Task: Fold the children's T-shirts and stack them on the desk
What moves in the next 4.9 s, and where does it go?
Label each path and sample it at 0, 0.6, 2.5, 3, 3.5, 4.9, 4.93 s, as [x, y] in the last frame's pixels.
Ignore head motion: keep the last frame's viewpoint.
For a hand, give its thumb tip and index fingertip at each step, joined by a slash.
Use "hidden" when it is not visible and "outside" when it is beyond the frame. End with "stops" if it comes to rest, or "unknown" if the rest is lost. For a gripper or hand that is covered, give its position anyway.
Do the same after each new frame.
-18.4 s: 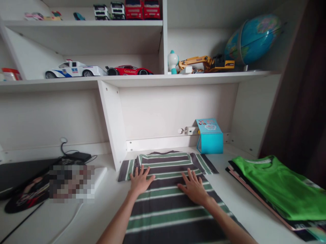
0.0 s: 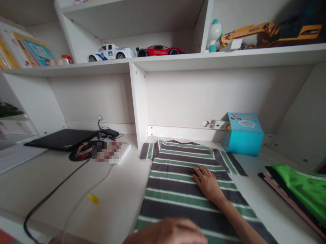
green and dark gray striped T-shirt: [187, 184] [187, 184] [187, 184] [203, 181] stops
left hand: outside/[191, 225] [171, 155]/[166, 149] [151, 137]/[151, 138] [181, 133]/[181, 132] [178, 146]/[179, 142] [178, 151]/[176, 145] [177, 150]/[177, 145]

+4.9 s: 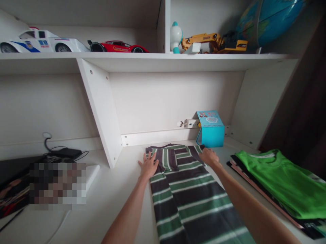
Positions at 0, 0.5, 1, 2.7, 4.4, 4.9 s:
green and dark gray striped T-shirt: [186, 186] [188, 188] [181, 196] [176, 196] [177, 200] [182, 212]
left hand: [157, 160]/[156, 154] [154, 158]/[157, 152] [151, 155]/[151, 150] [154, 160]/[155, 154] [160, 167]/[159, 158] outside
right hand: [198, 153]/[201, 152] [203, 152]/[206, 152] [160, 171]/[151, 160] unknown

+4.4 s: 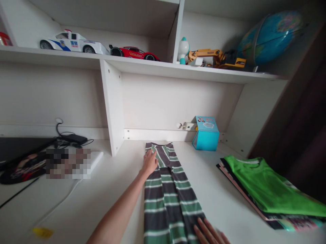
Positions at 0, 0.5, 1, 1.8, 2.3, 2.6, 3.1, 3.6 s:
green and dark gray striped T-shirt: [168, 188] [171, 196] [180, 207] [168, 182] [170, 184] [177, 161] [176, 201] [197, 205]
left hand: [156, 159]/[157, 152] outside/[163, 220] [155, 222]/[158, 214] [151, 159]/[151, 159] [150, 162]/[151, 160] [153, 145]/[155, 140] [149, 159]/[154, 154] [161, 168]/[163, 163]

